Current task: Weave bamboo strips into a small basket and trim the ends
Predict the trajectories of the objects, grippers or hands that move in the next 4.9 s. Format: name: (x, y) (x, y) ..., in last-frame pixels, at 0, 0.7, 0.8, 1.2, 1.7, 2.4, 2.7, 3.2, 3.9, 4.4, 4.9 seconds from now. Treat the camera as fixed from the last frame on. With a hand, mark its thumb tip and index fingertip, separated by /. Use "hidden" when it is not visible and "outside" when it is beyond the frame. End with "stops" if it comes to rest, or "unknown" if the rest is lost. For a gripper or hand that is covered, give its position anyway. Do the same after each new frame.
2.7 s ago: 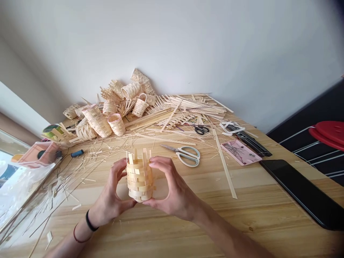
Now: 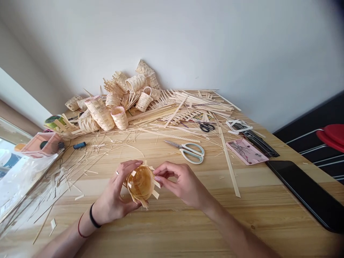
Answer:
left hand: (144, 197)/(141, 165) (146, 203)/(141, 165) (147, 204)/(143, 165) (148, 208)/(145, 167) (148, 206)/(146, 169) (144, 190)/(141, 164) (144, 190)/(141, 165) (149, 192)/(144, 166) (148, 188)/(143, 160) stops
right hand: (154, 178)/(152, 178) (152, 178)/(153, 177) (151, 179)/(154, 180) (155, 180)/(161, 183) (155, 179)/(160, 185) (152, 181)/(153, 187) (153, 183)/(150, 182) (154, 178)/(157, 185) (156, 176)/(153, 178) (155, 177)/(152, 172) (155, 176)/(153, 175)

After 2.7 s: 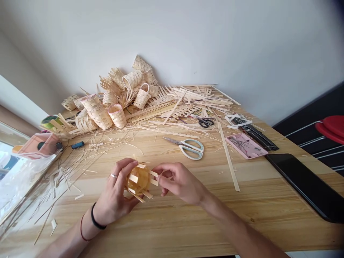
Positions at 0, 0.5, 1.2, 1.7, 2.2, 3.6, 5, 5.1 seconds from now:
small unfinished woven bamboo basket: (138, 181) (141, 181) (142, 176) (142, 176) (143, 177) (146, 184) (136, 173) (135, 172)
left hand: (143, 187)/(139, 162) (148, 189)/(143, 162) (147, 185)/(141, 157) (148, 186)/(141, 157) (146, 185)/(143, 158) (143, 194)/(145, 162) (143, 187)/(130, 157) (143, 186)/(130, 158)
right hand: (152, 180)/(149, 179) (153, 175)/(156, 181) (155, 172)/(152, 175) (154, 173)/(151, 168) (154, 172)/(153, 172) (155, 170)/(155, 174) (147, 178)/(149, 168) (147, 177)/(148, 167)

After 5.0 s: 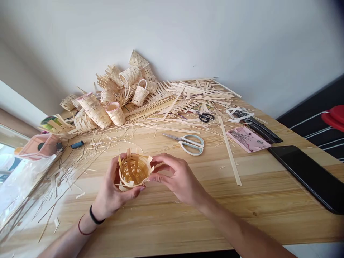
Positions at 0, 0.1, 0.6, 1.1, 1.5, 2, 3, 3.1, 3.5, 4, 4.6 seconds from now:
small unfinished woven bamboo basket: (134, 171) (134, 169) (135, 171) (136, 171) (135, 171) (136, 170) (134, 173) (134, 173) (137, 173) (141, 166) (140, 166)
left hand: (142, 184)/(129, 155) (142, 183)/(128, 155) (144, 186)/(131, 157) (144, 187)/(132, 157) (143, 184)/(130, 156) (143, 188)/(134, 156) (132, 173)/(131, 150) (130, 171)/(129, 149) (128, 173)/(125, 150) (145, 187)/(133, 152) (140, 188)/(125, 151)
right hand: (145, 176)/(147, 165) (146, 174)/(146, 164) (142, 184)/(144, 165) (142, 183)/(147, 163) (142, 178)/(146, 167) (144, 181)/(141, 164) (144, 187)/(145, 159) (143, 191)/(143, 159) (143, 198)/(143, 154) (146, 187)/(147, 156) (146, 193)/(158, 141)

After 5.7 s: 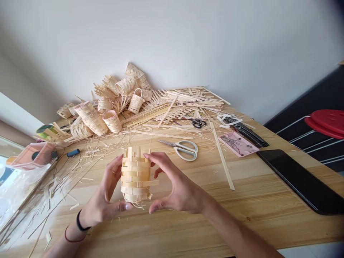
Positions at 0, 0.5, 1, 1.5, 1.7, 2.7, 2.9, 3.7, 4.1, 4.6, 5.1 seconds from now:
small unfinished woven bamboo basket: (135, 178) (139, 172) (113, 176) (111, 179) (105, 176) (101, 181) (108, 174) (117, 166) (117, 168) (119, 169) (125, 172)
short flat bamboo strip: (168, 111) (168, 111) (168, 111) (168, 111) (166, 114) (112, 142) (112, 153) (125, 155) (127, 156) (131, 159) (130, 161)
left hand: (131, 205)/(123, 156) (134, 200)/(126, 157) (109, 172)/(109, 157) (106, 178)/(108, 160) (101, 176)/(104, 160) (103, 176)/(96, 163) (113, 171)/(101, 163) (121, 165)/(109, 146) (125, 170)/(113, 149) (123, 169)/(114, 149) (123, 171)/(126, 156)
right hand: (147, 216)/(144, 156) (146, 191)/(143, 154) (156, 156)/(145, 152) (161, 117)/(165, 115) (159, 117)/(163, 115) (130, 161)/(134, 166) (132, 171)/(136, 174) (144, 161)/(152, 169) (141, 167)/(144, 175) (148, 162)/(150, 171) (151, 156)/(147, 158)

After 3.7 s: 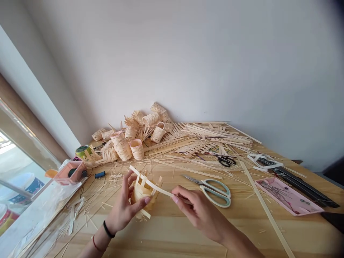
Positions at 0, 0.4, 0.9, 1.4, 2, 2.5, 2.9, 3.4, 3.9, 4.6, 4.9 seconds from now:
small unfinished woven bamboo basket: (143, 196) (143, 197) (144, 199) (150, 204) (150, 209) (150, 205) (148, 202) (145, 201) (146, 215) (148, 224) (147, 219)
short flat bamboo strip: (153, 185) (153, 186) (157, 190) (157, 192) (157, 196) (155, 192) (156, 192) (157, 196) (159, 199) stops
left hand: (148, 196)/(137, 172) (150, 202)/(140, 176) (148, 200)/(141, 176) (149, 203)/(152, 186) (148, 208)/(153, 189) (146, 199)/(150, 188) (152, 204)/(151, 184) (154, 208)/(149, 187) (151, 214)/(152, 189) (148, 216)/(157, 194) (149, 214)/(155, 191)
right hand: (172, 196)/(181, 208) (168, 202)/(171, 212) (175, 198)/(177, 210) (179, 191)/(174, 193) (179, 191)/(175, 195) (171, 199)/(171, 207) (172, 201)/(171, 207) (171, 201)/(166, 202) (175, 196)/(176, 201) (176, 197)/(168, 198) (178, 195)/(170, 195)

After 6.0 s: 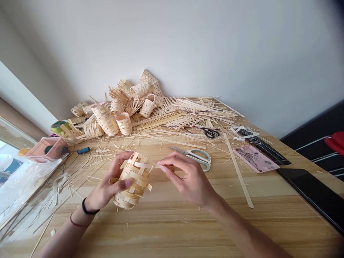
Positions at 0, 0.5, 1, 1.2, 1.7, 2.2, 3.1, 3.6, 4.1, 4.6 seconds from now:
small unfinished woven bamboo basket: (132, 183) (134, 180) (137, 176) (134, 174) (137, 180) (134, 182) (133, 198) (131, 185) (131, 180) (127, 176)
short flat bamboo strip: (144, 166) (144, 164) (144, 165) (145, 161) (149, 164) (146, 167) (147, 183) (146, 175) (144, 172) (145, 168)
left hand: (131, 179)/(132, 156) (132, 172)/(133, 152) (142, 181)/(134, 152) (135, 170)/(129, 149) (135, 182)/(136, 155) (132, 181)/(137, 157) (124, 189)/(143, 169) (125, 182)/(138, 160) (127, 182)/(133, 157) (122, 170)/(130, 152)
right hand: (164, 165)/(157, 167) (157, 170)/(155, 173) (157, 171)/(149, 169) (159, 168)/(154, 165) (160, 166)/(158, 169) (161, 167)/(154, 168) (156, 194)/(154, 197) (156, 181)/(156, 184) (156, 180)/(157, 180) (158, 175)/(149, 173)

